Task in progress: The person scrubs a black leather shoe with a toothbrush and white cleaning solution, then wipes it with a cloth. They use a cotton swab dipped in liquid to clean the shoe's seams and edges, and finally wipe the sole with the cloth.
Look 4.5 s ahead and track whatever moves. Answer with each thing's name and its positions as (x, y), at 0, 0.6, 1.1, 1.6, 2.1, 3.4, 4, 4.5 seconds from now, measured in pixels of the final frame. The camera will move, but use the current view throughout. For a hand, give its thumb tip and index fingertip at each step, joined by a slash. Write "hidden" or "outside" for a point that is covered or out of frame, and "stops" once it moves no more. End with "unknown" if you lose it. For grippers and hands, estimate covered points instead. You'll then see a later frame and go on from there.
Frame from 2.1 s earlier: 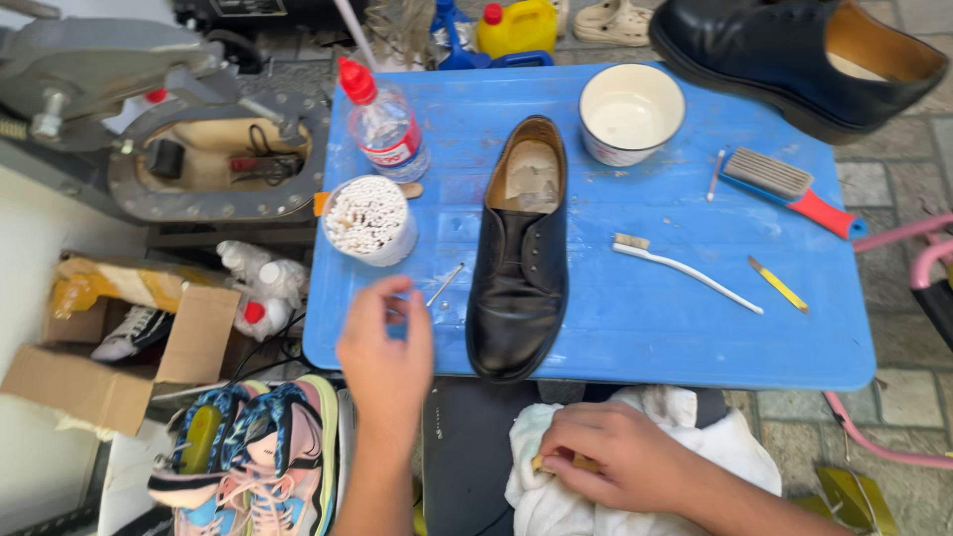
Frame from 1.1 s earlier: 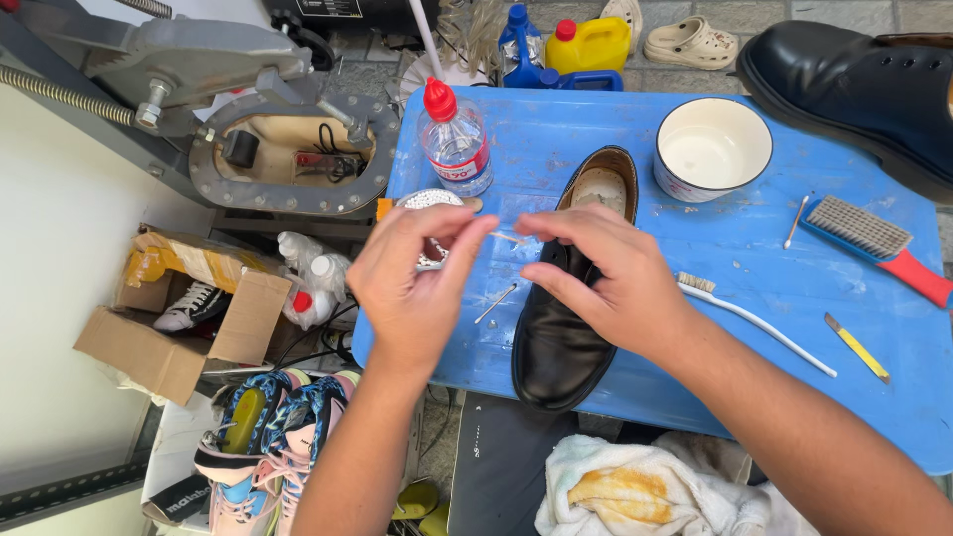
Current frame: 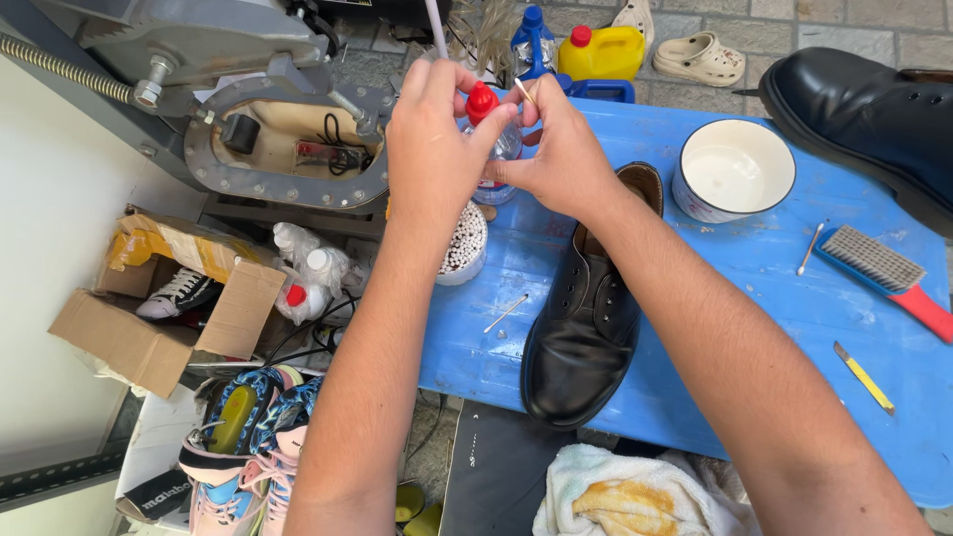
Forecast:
clear plastic bottle with red label: (496, 153) (511, 160) (497, 161) (499, 161) (502, 165) (510, 172) (502, 163) (502, 160)
red bottle cap: (481, 103) (492, 95) (451, 322) (430, 323) (440, 348) stops
cotton swab: (524, 92) (525, 98) (530, 98) (528, 99) (591, 88) (576, 165) (541, 178) (548, 175)
left hand: (507, 109)/(472, 88) (506, 75)/(473, 95) (474, 322)/(462, 309) (454, 313)/(407, 307) (514, 209)/(471, 119) (508, 210)/(504, 144) (500, 205)/(495, 139) (498, 205)/(498, 137)
right hand: (479, 171)/(531, 119) (492, 188)/(538, 131) (484, 186)/(539, 124) (484, 187)/(536, 125) (578, 109)/(583, 118) (620, 176)/(607, 166) (596, 192)/(569, 165) (564, 182)/(554, 160)

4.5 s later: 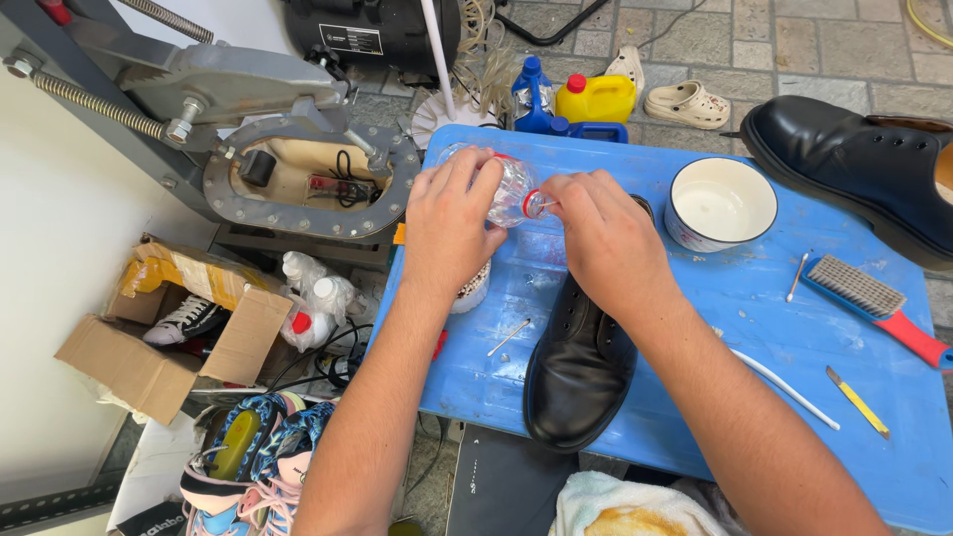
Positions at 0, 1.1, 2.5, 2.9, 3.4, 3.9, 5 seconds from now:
black leather shoe: (584, 337) (584, 337) (619, 325) (615, 319) stops
cotton swab: (545, 204) (612, 198) (680, 396) (681, 392) (656, 385) (646, 387) (643, 391)
left hand: (498, 232)/(498, 170) (515, 221)/(471, 169) (603, 297)/(553, 244) (592, 298)/(543, 252) stops
right hand: (560, 211)/(551, 191) (655, 216)/(650, 200) (683, 408)/(681, 397) (677, 395)/(683, 387) (665, 395)/(667, 383) (661, 397)/(661, 387) (659, 399)/(659, 391)

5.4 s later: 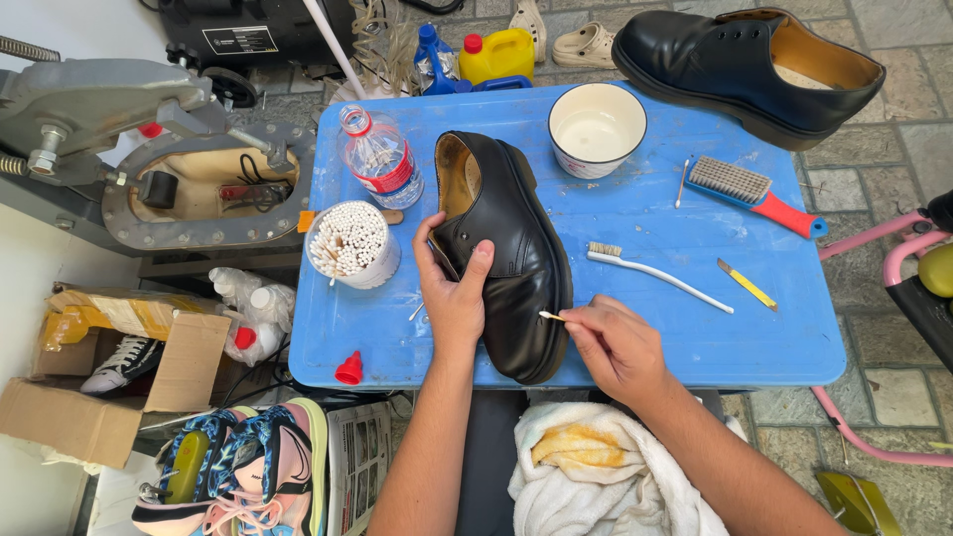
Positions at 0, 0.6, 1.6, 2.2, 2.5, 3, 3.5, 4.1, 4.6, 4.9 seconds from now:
black leather shoe: (505, 256) (504, 257) (504, 256) (511, 254) (515, 249) (514, 252) (510, 255) (511, 251) (525, 248) (531, 249)
cotton swab: (554, 316) (559, 314) (768, 343) (551, 335) (546, 416) (601, 340) (649, 367) (562, 432) (563, 435) (624, 327)
stained white towel: (614, 472) (614, 472) (657, 452) (606, 426) (616, 452) (600, 433) (601, 442) (608, 452) (607, 455) (595, 433)
left hand: (488, 245)/(443, 215) (487, 247)/(443, 216) (487, 246)/(444, 214) (502, 245)/(452, 211) (505, 244)/(453, 210) (506, 246)/(454, 210) (493, 245)/(451, 213) (500, 243)/(448, 211) (534, 247)/(469, 204) (540, 245)/(486, 204)
right hand: (569, 322)/(568, 311) (574, 323)/(573, 309) (687, 380)/(734, 384) (557, 333)/(574, 327) (544, 404)/(566, 397) (574, 319)/(618, 335) (591, 340)/(653, 360) (528, 379)/(582, 403) (534, 382)/(586, 405) (583, 302)/(633, 326)

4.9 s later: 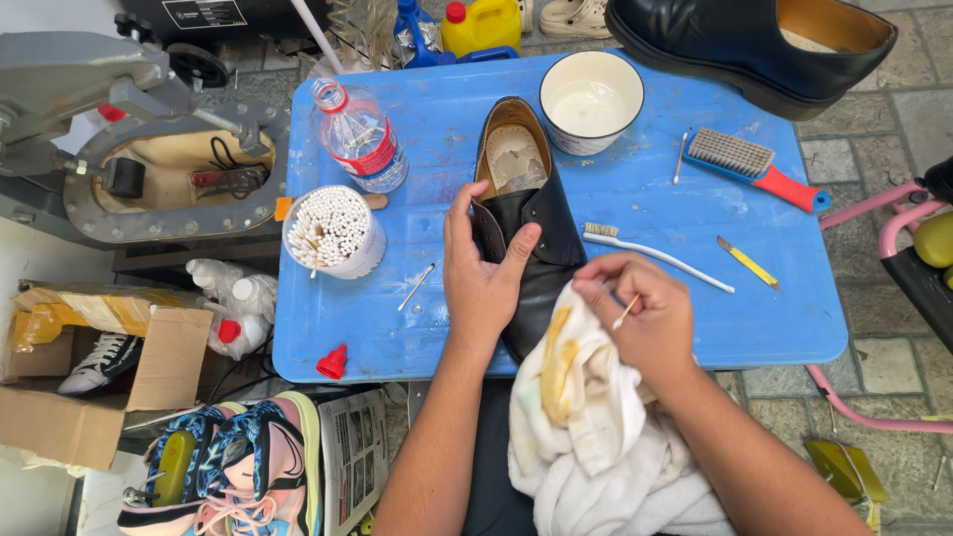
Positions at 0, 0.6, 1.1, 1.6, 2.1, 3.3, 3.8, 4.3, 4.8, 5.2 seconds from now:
black leather shoe: (527, 231) (533, 233) (494, 259) (515, 293) (514, 301) (506, 307) (529, 343) (497, 292) stops
cotton swab: (625, 311) (641, 315) (657, 297) (674, 278) (673, 276) (665, 251) (646, 253) (617, 249) (599, 246) (597, 247)
stained white towel: (599, 424) (608, 427) (614, 441) stops
left hand: (537, 226)/(479, 183) (512, 218)/(480, 180) (399, 209)/(450, 186) (426, 230)/(481, 210) (445, 236)/(487, 217) (478, 257)/(486, 221) (552, 297)/(525, 296) (495, 221)/(502, 235) (502, 230)/(511, 232) (502, 232)/(515, 223)
right hand: (583, 285)/(635, 310) (600, 293)/(650, 319) (620, 319)/(655, 314) (631, 308)/(657, 300) (620, 306)/(654, 299) (613, 262)/(651, 271) (600, 267)/(634, 275) (635, 261)/(630, 257) (615, 266)/(617, 257) (609, 268)/(614, 260)

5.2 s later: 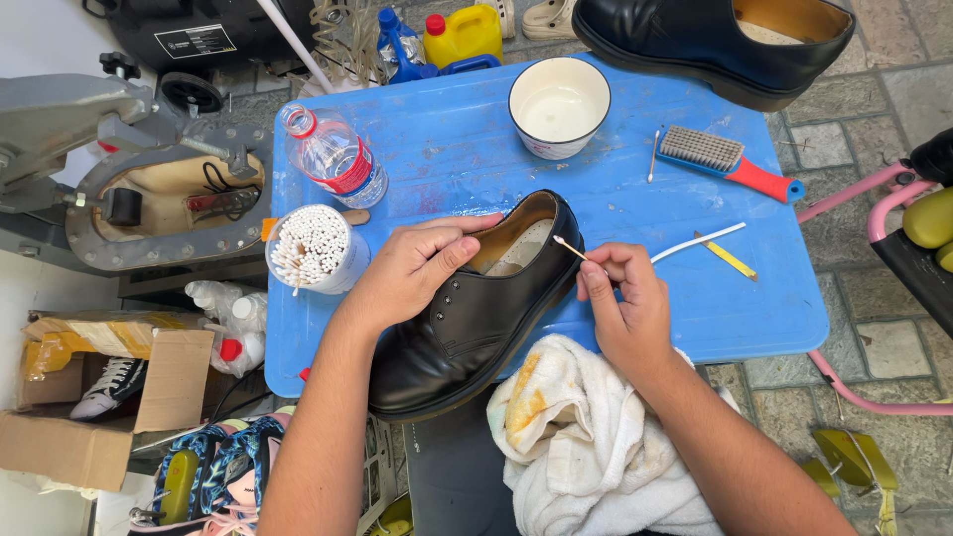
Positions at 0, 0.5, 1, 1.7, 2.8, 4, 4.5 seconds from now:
black leather shoe: (478, 307) (478, 307) (484, 306) (481, 280) (489, 275) (487, 277) (475, 288)
cotton swab: (573, 250) (569, 252) (591, 258) (541, 288) (502, 297) (483, 323) (593, 237)
left hand: (474, 243)/(489, 233) (472, 239)/(492, 227) (471, 242)/(482, 243) (452, 301)/(449, 281) (458, 299)/(457, 276) (461, 302)/(459, 281) (368, 342)/(376, 326)
right hand: (586, 270)/(590, 262) (582, 274)/(586, 266) (603, 275)/(606, 266) (557, 297)/(564, 288) (518, 310)/(521, 301) (499, 339)/(500, 327) (610, 249)/(615, 247)

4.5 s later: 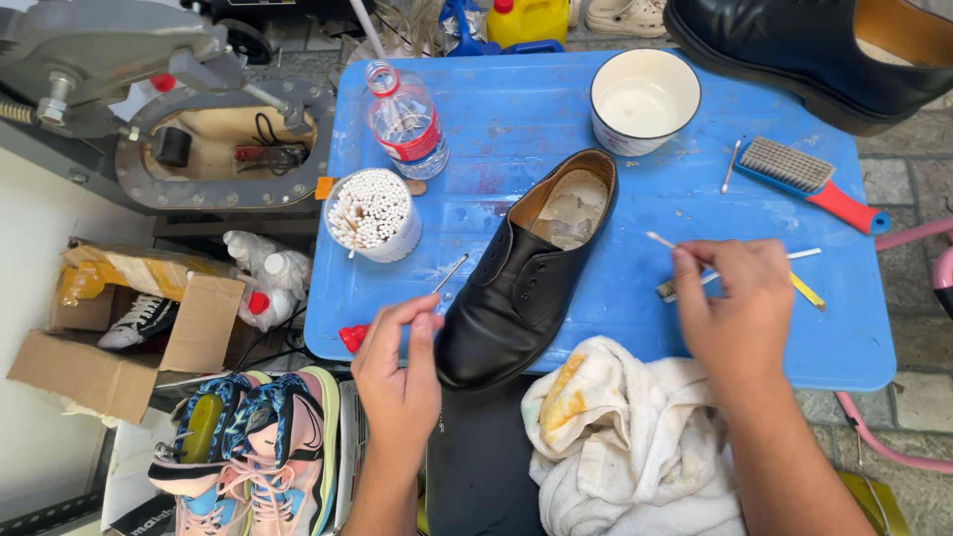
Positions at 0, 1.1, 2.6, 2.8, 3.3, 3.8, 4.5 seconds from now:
red bottle cap: (353, 338) (332, 70) (386, 70) (385, 70) (383, 75) stops
cotton swab: (663, 241) (691, 253) (691, 253) (691, 253) (691, 253) (691, 253) hidden
left hand: (423, 315)/(432, 300) (360, 63)/(329, 59) (418, 86)/(380, 55) (423, 71)/(374, 65) (419, 86)/(379, 66) (420, 94)/(374, 69) (414, 88)/(379, 35)
right hand: (678, 256)/(685, 254) (664, 229)/(668, 225) (659, 244)/(661, 239) stops

